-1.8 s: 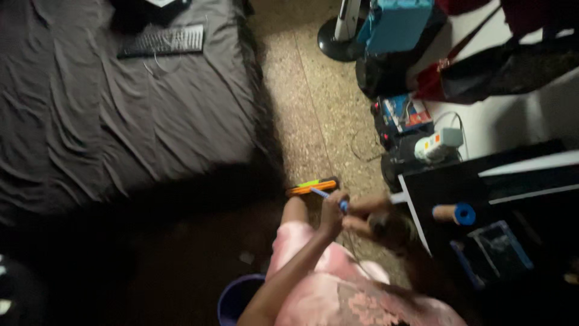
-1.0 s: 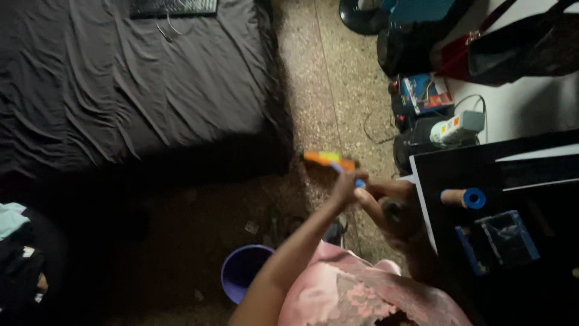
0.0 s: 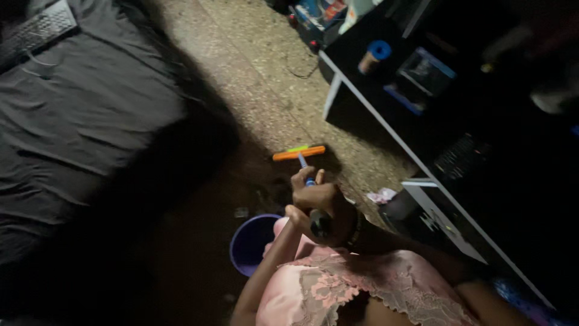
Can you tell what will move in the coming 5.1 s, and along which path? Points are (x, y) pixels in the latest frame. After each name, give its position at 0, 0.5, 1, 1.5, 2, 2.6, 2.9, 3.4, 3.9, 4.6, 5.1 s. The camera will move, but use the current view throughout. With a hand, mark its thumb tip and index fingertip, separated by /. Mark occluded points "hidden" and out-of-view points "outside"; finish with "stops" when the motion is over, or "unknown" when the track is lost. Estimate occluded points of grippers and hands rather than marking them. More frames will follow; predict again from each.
orange broom with blue striped handle: (306, 170) (345, 153) (359, 196) (363, 173) (364, 207) (377, 191) (374, 193) (373, 163) (366, 193) (367, 194) (329, 185)
left hand: (311, 172)/(311, 173) (350, 162)/(345, 164) (371, 218)/(367, 212) (361, 180)/(361, 174) (364, 234)/(365, 224) (367, 204)/(367, 198) (365, 213)/(365, 208) (366, 177)/(366, 175) (360, 213)/(360, 213) (365, 208)/(366, 209) (338, 172)/(339, 174)
right hand: (297, 223)/(313, 220) (331, 212)/(343, 213) (383, 247)/(393, 257) (349, 222)/(356, 221) (358, 240)/(368, 249) (342, 222)/(353, 231) (362, 217)/(370, 223) (341, 205)/(352, 208) (371, 223)/(379, 228) (366, 230)/(375, 229) (352, 239)/(356, 233)

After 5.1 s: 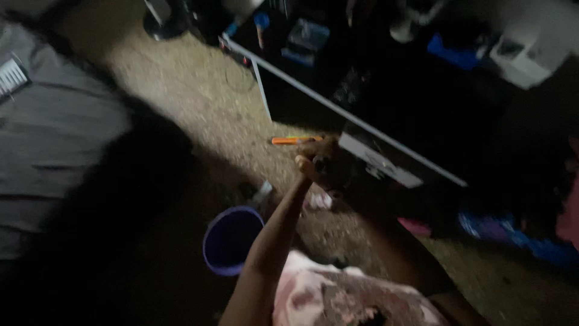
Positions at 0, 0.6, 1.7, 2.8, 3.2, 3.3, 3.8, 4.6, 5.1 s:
orange broom with blue striped handle: (301, 143) (297, 170) (306, 204) (300, 149) (297, 193) (291, 199) (224, 170) (184, 189) (197, 217)
left hand: (317, 144)/(320, 148) (308, 180)/(311, 185) (333, 190)/(329, 192) (328, 151)/(322, 152) (336, 171)/(331, 167) (333, 171)/(328, 166) (245, 162)/(246, 168) (222, 180)/(221, 185) (245, 197)/(240, 201)
right hand: (305, 163)/(313, 165) (285, 188)/(293, 182) (332, 213)/(332, 211) (300, 185)/(314, 189) (308, 174)/(319, 181) (300, 177)/(314, 186) (236, 222)/(244, 214) (208, 246)/(216, 235) (183, 269)/(199, 248)

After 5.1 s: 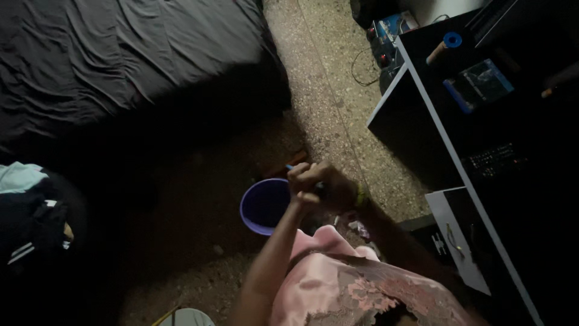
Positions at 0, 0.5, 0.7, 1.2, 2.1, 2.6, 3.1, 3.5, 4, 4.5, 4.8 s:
orange broom with blue striped handle: (289, 168) (315, 146) (321, 153) (324, 155) (332, 108) (326, 1) outside outside outside stops
left hand: (318, 173)/(312, 173) (335, 151)/(333, 152) (337, 155)/(339, 158) (342, 161)/(340, 165) (364, 124)/(360, 119) (336, 24)/(337, 23) outside outside outside outside outside
right hand: (299, 201)/(310, 193) (332, 176)/(347, 179) (332, 181)/(346, 186) (340, 176)/(354, 182) (350, 101)/(360, 99) outside outside outside outside outside outside

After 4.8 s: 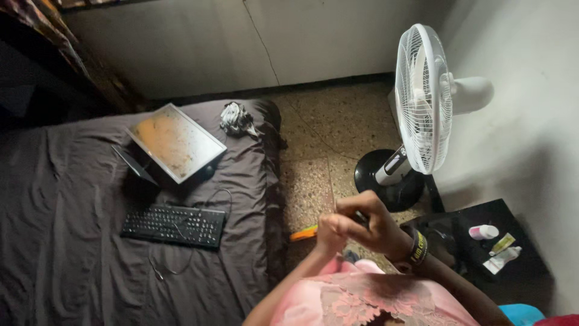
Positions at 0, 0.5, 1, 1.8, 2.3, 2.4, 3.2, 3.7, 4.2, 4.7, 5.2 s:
orange broom with blue striped handle: (315, 232) (311, 166) (319, 228) (333, 209) (308, 179) (300, 166) (251, 32) (210, 11) (209, 21) outside (181, 42)
left hand: (350, 220)/(348, 220) (328, 172)/(326, 175) (353, 227)/(353, 225) (353, 213)/(357, 219) (350, 182)/(340, 190) (342, 171)/(332, 180) (286, 55)/(279, 61) (240, 23)/(239, 32) (243, 23)/(239, 32) outside (207, 57)/(201, 53)
right hand: (334, 221)/(351, 226) (319, 206)/(329, 209) (341, 237)/(349, 240) (345, 231)/(358, 239) (343, 195)/(360, 203) (336, 183)/(353, 189) (262, 31)/(267, 40) outside/(243, 1) outside outside (207, 28)/(214, 25)

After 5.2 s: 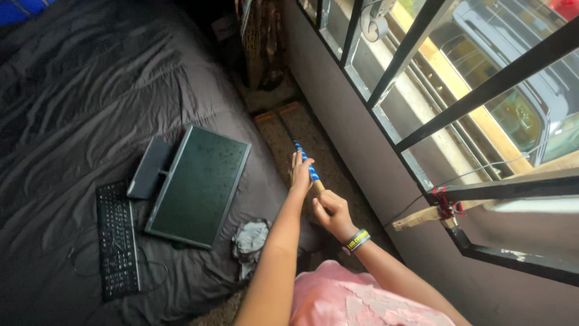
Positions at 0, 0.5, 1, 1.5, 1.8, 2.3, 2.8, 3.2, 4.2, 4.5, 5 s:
orange broom with blue striped handle: (301, 154) (353, 208) (298, 147) (313, 188) (340, 199) (353, 176) (383, 231) (396, 173) (422, 194) (379, 228) (383, 235)
left hand: (315, 168)/(314, 162) (387, 205)/(376, 209) (322, 156)/(320, 157) (350, 197)/(339, 204) (388, 215)/(370, 218) (372, 185)/(359, 188) (387, 240)/(376, 243) (396, 208)/(389, 195) (423, 215)/(414, 213) (392, 257)/(387, 257) (380, 246)/(373, 246)
right hand: (315, 200)/(324, 206) (396, 229)/(415, 238) (314, 194)/(327, 198) (339, 220)/(346, 244) (394, 240)/(396, 270) (363, 209)/(370, 222) (401, 274)/(417, 293) (409, 204)/(410, 211) (418, 205)/(418, 216) (397, 244)/(403, 260) (353, 260)/(362, 272)

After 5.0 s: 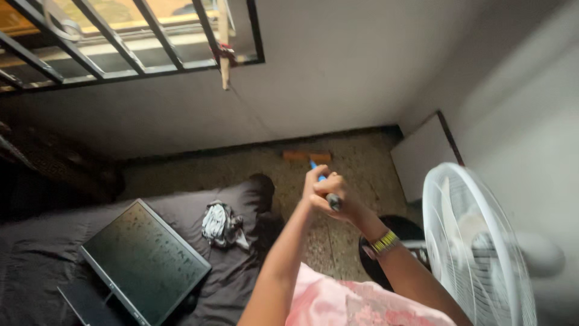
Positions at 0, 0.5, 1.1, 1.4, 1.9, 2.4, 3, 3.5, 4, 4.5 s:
orange broom with blue striped handle: (314, 167) (321, 224) (350, 195) (366, 235) (422, 235) (418, 259) (379, 292) outside outside outside
left hand: (328, 173)/(326, 179) (351, 217)/(355, 219) (363, 210)/(361, 207) (389, 246)/(386, 242) (436, 257)/(429, 251) (427, 282)/(420, 281) (385, 297)/(377, 292) outside outside outside
right hand: (314, 202)/(327, 200) (331, 217)/(342, 222) (346, 225)/(357, 232) (385, 243)/(395, 253) (459, 267)/(473, 287) (457, 300)/(470, 319) outside outside outside outside

